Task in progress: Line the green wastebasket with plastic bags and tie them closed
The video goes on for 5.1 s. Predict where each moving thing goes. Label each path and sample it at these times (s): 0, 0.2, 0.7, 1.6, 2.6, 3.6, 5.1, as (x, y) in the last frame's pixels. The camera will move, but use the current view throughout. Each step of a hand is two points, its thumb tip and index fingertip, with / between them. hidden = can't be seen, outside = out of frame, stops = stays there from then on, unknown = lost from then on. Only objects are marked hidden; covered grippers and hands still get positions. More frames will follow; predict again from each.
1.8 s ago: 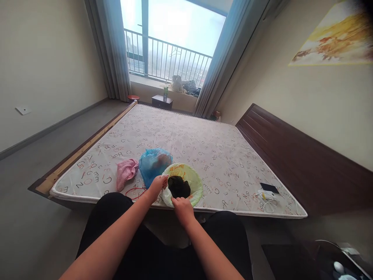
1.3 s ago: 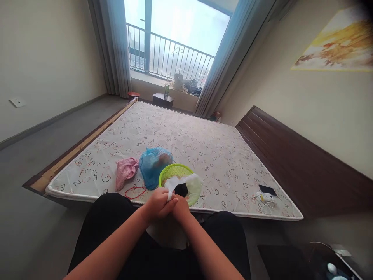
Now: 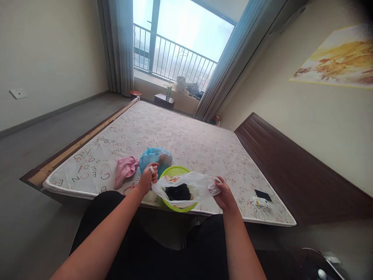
left hand: (158, 167)/(158, 165) (171, 184)/(174, 174) (175, 184)/(175, 172) (178, 185)/(179, 173) (182, 192)/(185, 184) (185, 195)/(181, 196) (179, 180)/(175, 184)
right hand: (215, 182)/(216, 178) (198, 183)/(196, 173) (189, 181)/(185, 179) (173, 189)/(174, 188) (187, 183)/(186, 174) (176, 181)/(172, 180) (175, 192)/(173, 192)

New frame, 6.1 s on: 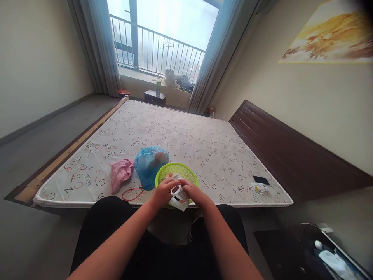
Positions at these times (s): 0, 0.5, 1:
white plastic bag with orange print: (179, 194) (179, 194) (188, 184)

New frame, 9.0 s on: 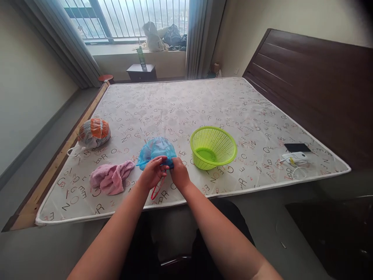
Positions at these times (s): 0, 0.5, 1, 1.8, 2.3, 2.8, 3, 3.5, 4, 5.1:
blue plastic bag with red drawstring: (157, 154) (153, 159) (151, 159) (154, 162) stops
left hand: (163, 160)/(164, 157) (162, 171)/(160, 165) (161, 166)/(159, 169) (164, 171)/(165, 167) (166, 173)/(165, 175) (162, 170)/(162, 169) (162, 172)/(163, 169) (159, 169)/(156, 164) (162, 168)/(160, 168) (156, 169)/(156, 164)
right hand: (173, 167)/(168, 163) (165, 167)/(165, 163) (163, 164)/(163, 169) (165, 167)/(167, 167) (166, 166)/(166, 163) (165, 169)/(164, 167) (166, 170)/(166, 171) (170, 165)/(168, 165) (167, 167)/(167, 168) (161, 173)/(166, 176)

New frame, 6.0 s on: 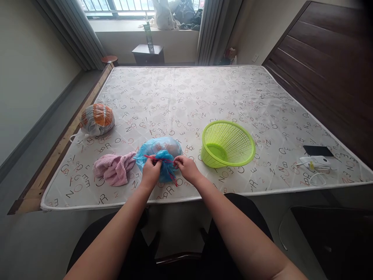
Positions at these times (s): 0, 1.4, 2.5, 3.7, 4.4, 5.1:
left hand: (161, 159)/(160, 158) (170, 171)/(170, 170) (168, 173)/(171, 172) (166, 171)/(170, 170) (169, 174)/(173, 174) (170, 178)/(172, 180)
right hand: (176, 161)/(174, 163) (177, 164)/(176, 159) (188, 155)/(185, 154) (185, 157)/(183, 156) (181, 159)/(178, 160) (178, 163)/(175, 163)

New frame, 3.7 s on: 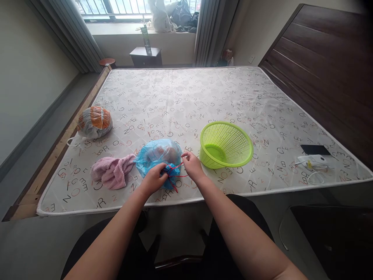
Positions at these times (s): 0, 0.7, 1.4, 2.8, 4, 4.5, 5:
left hand: (165, 174)/(168, 172) (167, 176)/(171, 176) (169, 180)/(171, 182) (167, 165)/(164, 164) (156, 168)/(159, 165) (148, 157)/(150, 157) unknown
right hand: (184, 158)/(181, 158) (179, 161)/(177, 162) (177, 165)/(174, 165) (168, 170)/(168, 165) (185, 160)/(182, 156) (182, 166)/(178, 163) (178, 167)/(175, 160)

